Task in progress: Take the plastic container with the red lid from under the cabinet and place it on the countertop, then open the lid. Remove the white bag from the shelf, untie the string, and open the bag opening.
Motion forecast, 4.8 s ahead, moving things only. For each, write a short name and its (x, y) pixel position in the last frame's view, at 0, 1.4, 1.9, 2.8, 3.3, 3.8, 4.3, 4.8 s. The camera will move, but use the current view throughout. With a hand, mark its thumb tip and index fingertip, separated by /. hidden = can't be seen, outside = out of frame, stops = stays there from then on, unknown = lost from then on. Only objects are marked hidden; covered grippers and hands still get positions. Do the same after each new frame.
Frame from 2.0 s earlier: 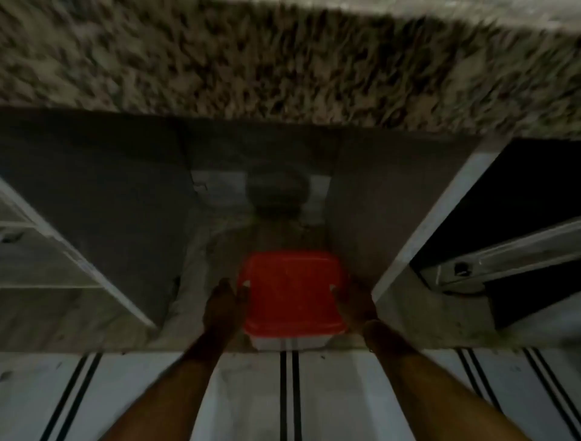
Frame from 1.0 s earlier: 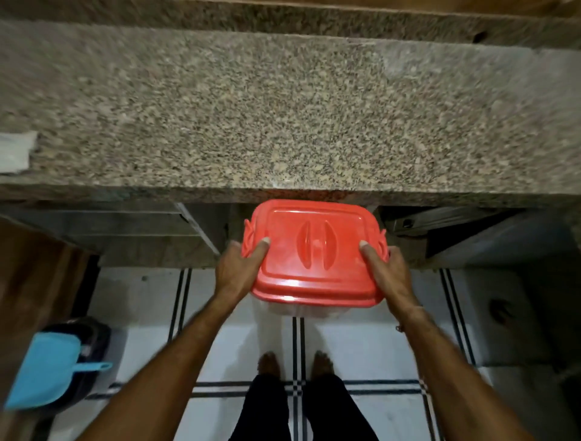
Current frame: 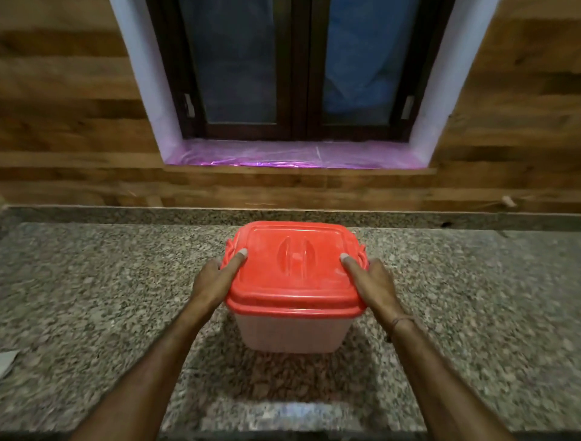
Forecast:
clear plastic container: (293, 327) (270, 319) (266, 313) (270, 274) stops
red plastic lid: (296, 266) (277, 262) (273, 253) (420, 283) (393, 304) (396, 300) stops
left hand: (244, 248)/(233, 278) (230, 233)/(224, 227) (225, 226)/(214, 215) (368, 258)/(343, 229) (375, 257)/(343, 230) (370, 249)/(339, 224) (180, 252)/(155, 225) outside
right hand: (345, 251)/(348, 265) (342, 237)/(329, 249) (325, 230)/(326, 224) (458, 280)/(467, 272) (428, 299)/(444, 292) (409, 267)/(415, 261) (243, 215)/(247, 210) (22, 148)/(40, 152)

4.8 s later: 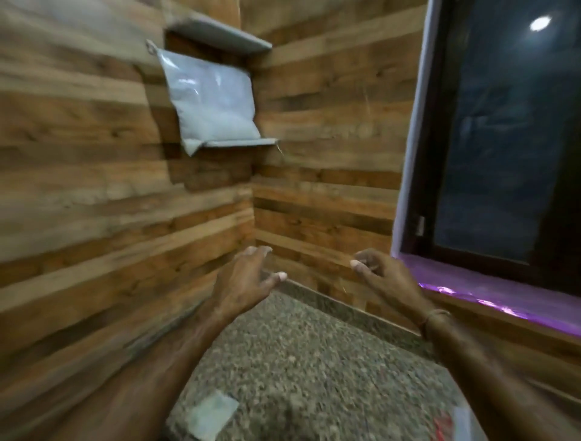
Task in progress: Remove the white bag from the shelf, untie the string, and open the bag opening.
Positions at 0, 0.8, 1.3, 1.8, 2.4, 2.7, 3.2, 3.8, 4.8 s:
white plastic bag: (211, 100) (211, 100) (209, 114) (236, 113) (325, 322) (335, 398) (328, 427) (341, 412) (323, 426)
left hand: (286, 272)/(269, 247) (188, 71)/(173, 42) (178, 55)/(172, 56) (191, 55)/(184, 58) (293, 283)/(283, 287) (293, 376)/(281, 383) (262, 394)/(263, 395) (258, 388)/(266, 378) (272, 404)/(256, 409)
right hand: (349, 261)/(352, 264) (226, 90)/(228, 79) (218, 74)/(216, 67) (257, 67)/(262, 69) (358, 275)/(366, 277) (361, 355)/(374, 356) (306, 395)/(310, 385) (252, 401)/(262, 395) (280, 381)/(285, 388)

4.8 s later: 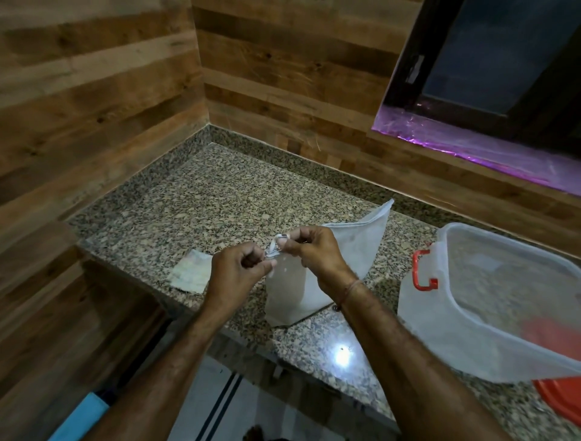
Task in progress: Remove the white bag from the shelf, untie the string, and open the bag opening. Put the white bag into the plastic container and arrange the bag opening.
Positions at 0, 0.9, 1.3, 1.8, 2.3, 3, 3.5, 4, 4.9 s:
white plastic bag: (318, 273) (323, 273) (324, 272) (317, 268) (310, 271) (295, 268) (293, 270) (292, 273) (288, 288)
left hand: (275, 263)/(262, 270) (294, 250)/(289, 250) (303, 247)/(291, 253) (312, 241)/(297, 240) (287, 256)/(270, 259) (237, 239)/(228, 246) (230, 248)/(228, 244) (223, 251)/(226, 259) (232, 272)/(238, 261)
right hand: (280, 242)/(286, 248) (334, 240)/(324, 232) (329, 233)/(334, 233) (365, 209)/(364, 210) (372, 193)/(382, 183) (362, 216)/(371, 228) (365, 237)/(365, 242) (370, 250)/(361, 259) (353, 273)/(349, 260)

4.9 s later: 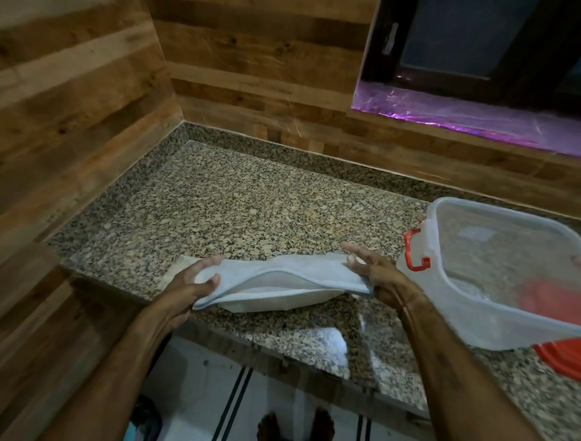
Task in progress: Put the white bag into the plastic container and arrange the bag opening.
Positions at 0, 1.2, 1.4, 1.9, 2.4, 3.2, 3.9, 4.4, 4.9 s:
white plastic bag: (281, 282) (280, 286) (279, 286) (299, 201) (501, 184) (520, 242) (507, 244) (510, 242) (548, 241)
left hand: (221, 274)/(226, 262) (236, 263)/(235, 275) (238, 272)/(235, 277) (240, 179)/(243, 186) (448, 162)/(451, 167) (487, 227)/(466, 224) (457, 214)/(441, 201) (453, 215)/(440, 201) (469, 224)/(438, 203)
right hand: (344, 260)/(339, 247) (319, 269)/(324, 272) (322, 267)/(329, 277) (357, 187)/(361, 190) (558, 173)/(549, 167) outside/(564, 216) outside/(561, 224) outside outside

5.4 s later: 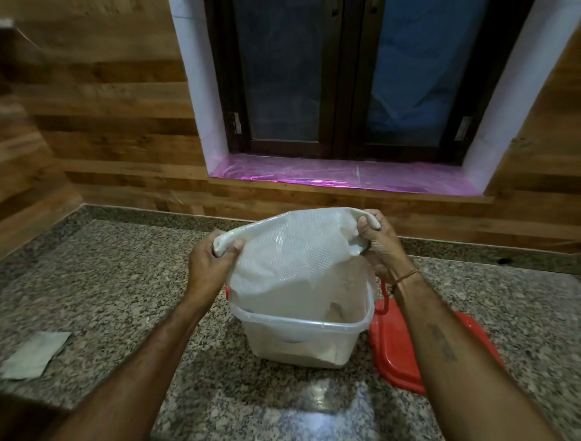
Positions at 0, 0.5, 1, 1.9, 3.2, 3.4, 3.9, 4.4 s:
white plastic bag: (295, 259) (305, 259) (310, 264) (304, 257) (306, 257) (300, 268) (297, 264) (296, 264)
left hand: (242, 242)/(238, 243) (271, 225)/(263, 213) (314, 209)/(311, 213) (289, 200)/(284, 208) (305, 203)/(297, 210) (313, 212)/(305, 216) (295, 228)/(282, 230) (267, 229)/(255, 226)
right hand: (358, 214)/(357, 216) (362, 215)/(368, 217) (359, 228)/(354, 222) (350, 238)/(353, 249) (361, 189)/(392, 155) (323, 205)/(324, 188) (346, 212)/(345, 216) (322, 210)/(323, 214)

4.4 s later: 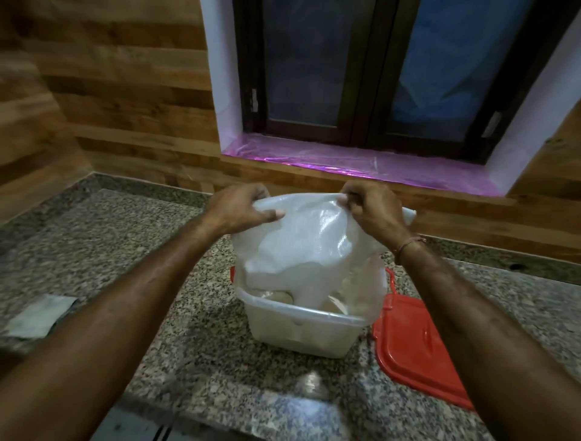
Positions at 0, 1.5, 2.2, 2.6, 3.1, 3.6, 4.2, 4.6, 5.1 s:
white plastic bag: (309, 250) (305, 241) (305, 240) (304, 240) (303, 244) (306, 234) (311, 245) (301, 238) (307, 241)
left hand: (282, 212)/(269, 207) (280, 215)/(277, 178) (263, 245)/(257, 239) (259, 237)/(255, 235) (278, 206)/(281, 184) (277, 187)/(274, 192) (258, 196)/(253, 198) (247, 226)/(239, 218) (255, 240)/(249, 230)
right hand: (341, 197)/(341, 201) (300, 190)/(305, 189) (301, 186)/(305, 184) (291, 187)/(299, 191) (297, 195)/(296, 190) (376, 206)/(386, 209) (374, 227)/(377, 224) (349, 247)/(351, 230) (364, 243)/(364, 229)

